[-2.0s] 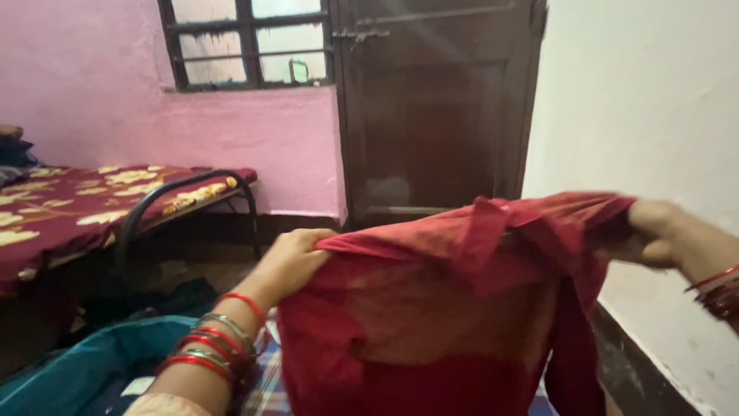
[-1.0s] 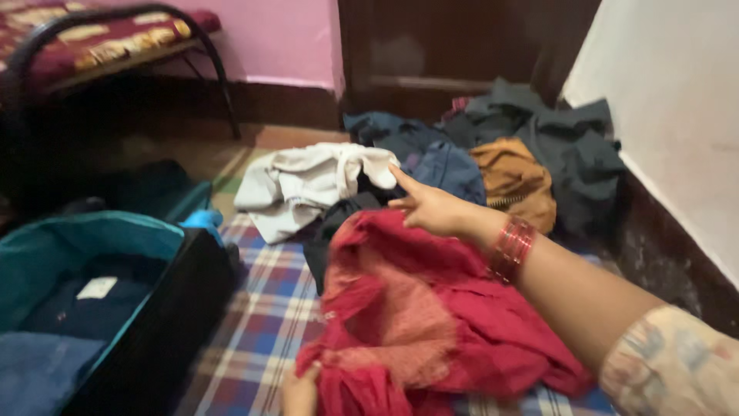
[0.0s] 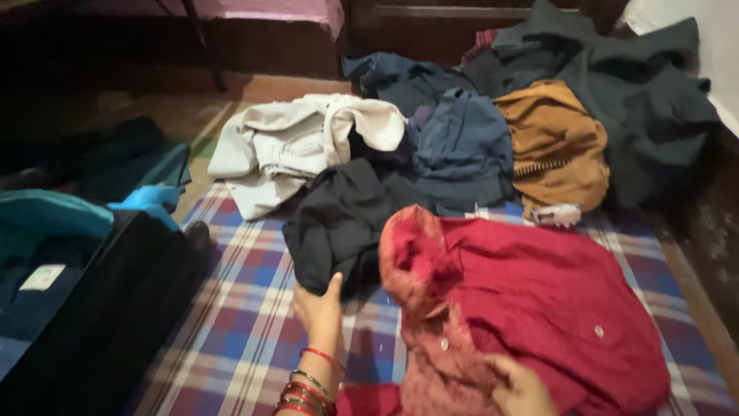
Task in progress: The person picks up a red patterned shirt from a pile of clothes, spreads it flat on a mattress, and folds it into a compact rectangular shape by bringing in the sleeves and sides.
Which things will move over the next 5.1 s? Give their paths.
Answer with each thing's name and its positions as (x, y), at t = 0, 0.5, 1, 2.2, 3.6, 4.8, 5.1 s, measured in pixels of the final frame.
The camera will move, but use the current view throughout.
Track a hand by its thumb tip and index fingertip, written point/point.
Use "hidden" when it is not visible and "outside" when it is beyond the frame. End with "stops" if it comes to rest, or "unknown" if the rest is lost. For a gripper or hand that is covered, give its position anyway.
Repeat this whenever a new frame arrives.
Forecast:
red patterned shirt: (520, 318) (511, 293) (541, 299) (437, 302) (441, 337) (561, 383) (528, 407)
black garment: (341, 225) (371, 162) (484, 147) stops
left hand: (338, 276)/(309, 270) (354, 138)/(354, 147) (517, 398)/(539, 302) (454, 359)/(453, 357) (510, 412)/(500, 409) (166, 193)/(168, 165) (142, 236)/(160, 222)
right hand: (497, 388)/(480, 356) (484, 364)/(473, 331) (500, 378)/(498, 329) (526, 359)/(537, 330) (494, 401)/(496, 373) outside outside

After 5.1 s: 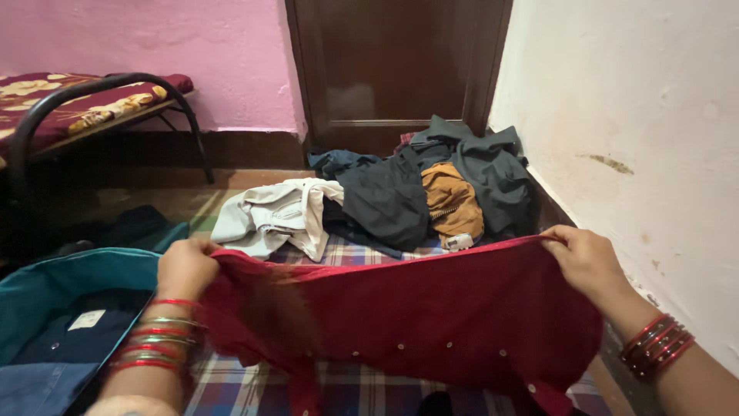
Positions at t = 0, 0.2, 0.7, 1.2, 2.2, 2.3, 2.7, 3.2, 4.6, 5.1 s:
red patterned shirt: (404, 318) (391, 315) (404, 263) (395, 315) (370, 234) (384, 258) (387, 316) (384, 323) (390, 328) (388, 332)
left hand: (205, 253)/(212, 247) (199, 259)/(220, 246) (187, 194)/(192, 184) (230, 285)/(228, 266) (241, 228)/(248, 216) (257, 275)/(264, 258) (292, 371)/(299, 360) (383, 338)/(369, 325) (423, 370)/(412, 340) (370, 356)/(344, 332)
right hand: (546, 241)/(544, 235) (556, 239)/(550, 231) (596, 195)/(589, 191) (557, 244)/(558, 242) (541, 221)/(535, 221) (531, 262)/(530, 261) (542, 359)/(537, 358) (391, 360)/(386, 340) (434, 359)/(437, 329) (435, 361)/(433, 330)

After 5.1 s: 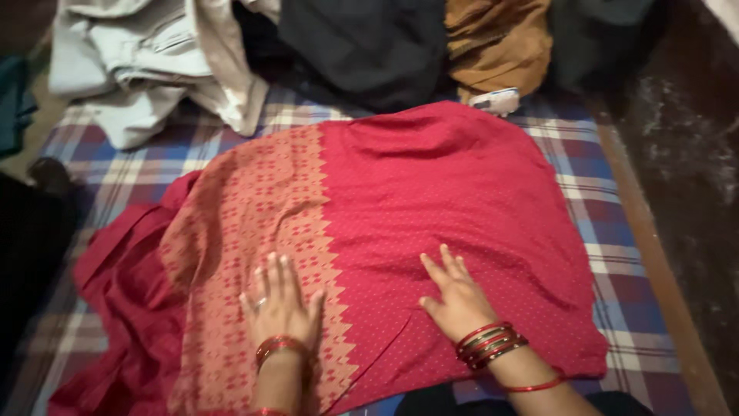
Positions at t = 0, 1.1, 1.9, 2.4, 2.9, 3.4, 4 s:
red patterned shirt: (352, 254) (341, 258) (309, 276) (313, 267) (320, 261) (301, 254) (286, 265)
left hand: (322, 290)/(281, 254) (94, 349)/(88, 328) outside (188, 385)/(202, 366) (96, 298)/(41, 314) (72, 336)/(72, 354) (68, 384)/(71, 390)
right hand: (422, 301)/(423, 251) (325, 361)/(316, 307) (336, 329)/(337, 284) (343, 322)/(345, 281) (230, 385)/(223, 337) (185, 330)/(172, 279) (108, 391)/(107, 326)

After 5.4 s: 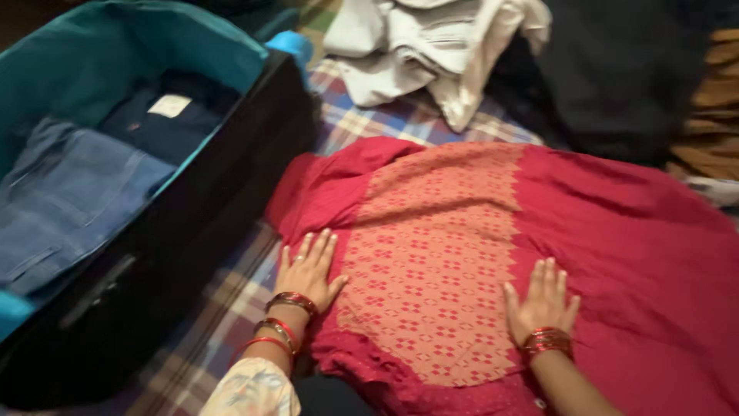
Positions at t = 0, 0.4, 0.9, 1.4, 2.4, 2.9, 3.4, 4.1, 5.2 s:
red patterned shirt: (514, 266) (507, 265) (505, 262) (522, 263) (526, 264) (535, 269) (547, 262) (532, 273) (527, 260)
left hand: (349, 274)/(334, 229) (519, 303)/(501, 254) (511, 283)/(492, 238) (637, 408)/(630, 346) (641, 303)/(622, 254) (691, 396)/(684, 333) (678, 345)/(672, 290) (530, 409)/(548, 345) (325, 295)/(307, 284)
right hand: (501, 281)/(539, 254) (556, 334)/(589, 300) (670, 332)/(721, 316) outside (665, 343)/(717, 329) (683, 347)/(711, 334) (687, 351)/(718, 326) (663, 361)/(702, 317) outside/(709, 392)

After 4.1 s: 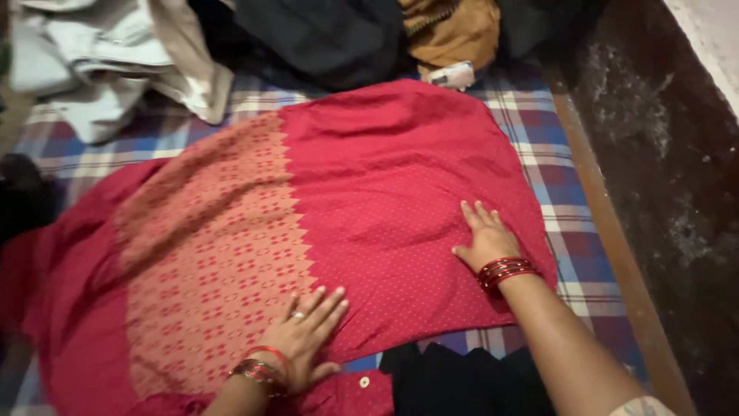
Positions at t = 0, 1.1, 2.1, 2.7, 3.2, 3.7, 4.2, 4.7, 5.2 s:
red patterned shirt: (312, 237) (296, 229) (266, 205) (268, 199) (276, 207) (280, 207) (286, 194) (289, 202) (305, 230)
left hand: (340, 368)/(343, 297) (107, 376)/(88, 373) (80, 197)/(80, 205) (259, 262)/(244, 226) (286, 264)/(250, 221) (341, 284)/(326, 236) (259, 263)/(275, 235) (256, 278)/(273, 252) (305, 321)/(288, 270)
right hand: (454, 252)/(466, 200) (504, 271)/(487, 260) (470, 157)/(479, 165) (287, 260)/(292, 212) (414, 201)/(445, 173) (462, 215)/(496, 187) (461, 238)/(444, 196) (493, 222)/(472, 204) (460, 268)/(460, 236)

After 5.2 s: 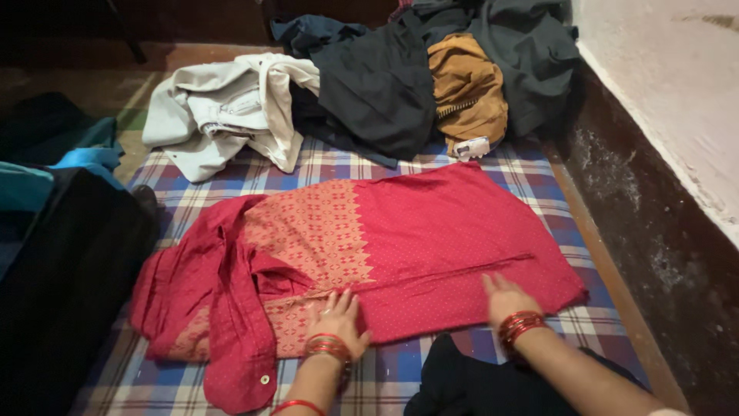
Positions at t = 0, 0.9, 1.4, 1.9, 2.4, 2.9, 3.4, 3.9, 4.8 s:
red patterned shirt: (364, 263) (357, 270) (353, 270) (361, 267) (356, 273) (358, 267) (354, 269) (341, 263) (327, 261)
left hand: (367, 337)/(351, 295) (426, 309)/(407, 266) (419, 306)/(400, 265) (279, 302)/(279, 295) (248, 314)/(244, 308) (173, 336)/(159, 320) (184, 347)/(161, 346) (162, 348)/(148, 360) (138, 345)/(144, 348)
right hand: (491, 300)/(489, 274) (485, 281)/(528, 271) (501, 270)/(543, 260) (377, 316)/(386, 276) (285, 307)/(295, 286) (370, 209)/(394, 189) (286, 261)/(290, 255) (271, 362)/(246, 334) (255, 397)/(223, 360)

